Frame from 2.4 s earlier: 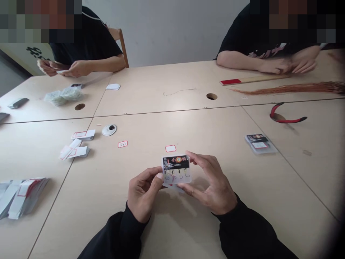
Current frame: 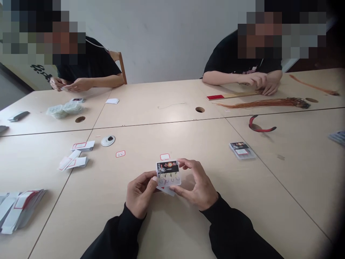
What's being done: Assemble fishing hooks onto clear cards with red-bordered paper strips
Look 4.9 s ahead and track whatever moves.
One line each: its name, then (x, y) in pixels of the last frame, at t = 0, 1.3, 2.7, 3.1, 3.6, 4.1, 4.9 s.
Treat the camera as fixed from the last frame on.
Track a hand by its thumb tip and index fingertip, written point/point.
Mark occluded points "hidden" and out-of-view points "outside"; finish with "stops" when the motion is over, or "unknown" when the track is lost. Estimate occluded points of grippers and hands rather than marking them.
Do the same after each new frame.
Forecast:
white label backing strip: (166, 190) (175, 172) (176, 172) (176, 175) stops
red-bordered sticker label: (162, 189) (169, 170) (170, 170) (172, 174) stops
left hand: (159, 176)/(161, 174) (165, 171)/(158, 163) (171, 177)/(173, 179) (171, 178)/(173, 178) stops
right hand: (174, 184)/(178, 160) (178, 173)/(175, 172) (178, 174)/(174, 175) (178, 176)/(174, 177) (177, 179)/(172, 180) stops

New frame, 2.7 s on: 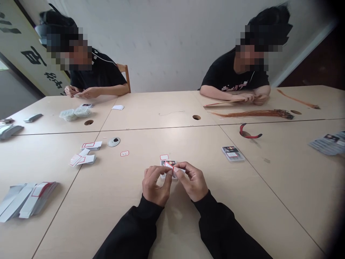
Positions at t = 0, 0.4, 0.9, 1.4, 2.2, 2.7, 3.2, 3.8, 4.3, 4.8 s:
white label backing strip: (174, 168) (174, 170) (173, 171) (174, 171) (174, 172) (178, 171) stops
red-bordered sticker label: (169, 165) (170, 169) (170, 170) (170, 170) (171, 171) (173, 171) (173, 174) stops
left hand: (170, 171)/(171, 173) (170, 172)/(171, 173) (169, 173)/(171, 173) (169, 173)/(170, 172) (169, 174)/(170, 174) (172, 175)/(172, 174) (171, 176)/(172, 176) (171, 174)/(172, 176) (173, 173)/(173, 176) (168, 169)/(166, 167)
right hand: (175, 168)/(172, 170) (175, 170)/(172, 172) (175, 173)/(170, 173) (175, 173)/(171, 173) (176, 175)/(172, 174) (177, 173)/(174, 174) (177, 174)/(174, 177) (178, 174)/(174, 177) (177, 174)/(175, 176) (182, 171)/(179, 176)

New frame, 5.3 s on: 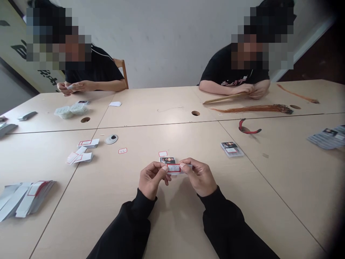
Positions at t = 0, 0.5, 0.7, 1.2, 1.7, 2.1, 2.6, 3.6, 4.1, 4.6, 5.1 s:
white label backing strip: (178, 168) (173, 163) (170, 162) (165, 164) (166, 161) (163, 165) (163, 166) (167, 165) (169, 170) (174, 166) (175, 166)
left hand: (167, 166)/(167, 168) (168, 167)/(169, 167) (168, 168)/(169, 168) (170, 168)/(171, 172) (171, 167)/(171, 173) (172, 169)/(172, 174) (173, 169)/(172, 175) (173, 172)/(172, 176) (166, 168)/(165, 172) (168, 168)/(167, 164) (171, 168)/(165, 160)
right hand: (182, 164)/(178, 165) (177, 168)/(174, 167) (178, 168)/(175, 169) (176, 171)/(173, 171) (176, 171)/(174, 170) (176, 172)/(173, 173) (177, 172)/(173, 173) (176, 171)/(175, 175) (181, 164)/(175, 163) (178, 166)/(177, 166) (175, 167)/(173, 161)

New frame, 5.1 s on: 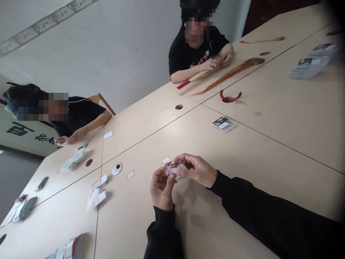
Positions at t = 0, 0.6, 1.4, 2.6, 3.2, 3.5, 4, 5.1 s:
white label backing strip: (176, 170) (179, 170) (186, 158) (185, 169) (185, 170) (184, 170) (180, 173) (180, 173)
red-bordered sticker label: (173, 170) (176, 172) (183, 159) (176, 171) (176, 171) (175, 171) (172, 173) (172, 174)
left hand: (174, 174)/(167, 168) (175, 176)/(164, 166) (175, 176)/(157, 165) (171, 175)/(160, 162) (171, 180)/(161, 161) (173, 183)/(162, 161) (171, 177)/(162, 160) (171, 174)/(163, 161)
right hand: (175, 172)/(174, 166) (175, 170)/(175, 170) (181, 158)/(181, 157) (178, 170)/(177, 169) (177, 171)/(176, 169) (177, 171)/(175, 168) (174, 173)/(172, 170) (174, 172)/(172, 170)

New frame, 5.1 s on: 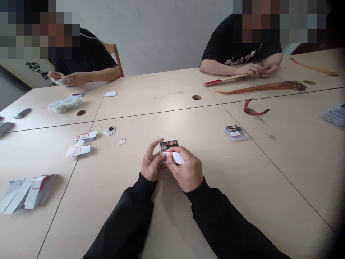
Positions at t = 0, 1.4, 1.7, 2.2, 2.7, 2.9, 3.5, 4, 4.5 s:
white label backing strip: (176, 158) (177, 157) (176, 157) (176, 156) (168, 163) (166, 164) (173, 159) (173, 160) (168, 157)
right hand: (170, 154)/(169, 152) (170, 154)/(169, 151) (171, 154)/(170, 151) (169, 154)/(170, 150) (171, 152)/(171, 147) (169, 154)/(169, 148) (174, 150)/(173, 150) (170, 158)/(170, 156) (174, 150)/(178, 156)

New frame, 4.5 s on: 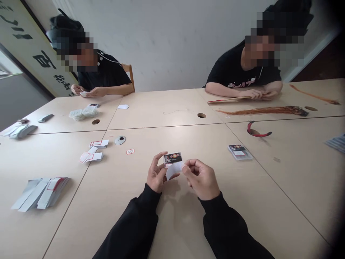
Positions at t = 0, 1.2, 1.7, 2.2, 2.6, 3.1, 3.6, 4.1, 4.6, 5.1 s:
white label backing strip: (175, 170) (203, 143) stops
left hand: (171, 167)/(166, 153) (178, 173)/(167, 153) (179, 172)/(168, 154) (179, 173)/(168, 153) (178, 173)/(168, 154) (176, 167)/(167, 155) (175, 166)/(164, 155) (176, 171)/(168, 155) (175, 172)/(168, 155) (175, 167)/(164, 155)

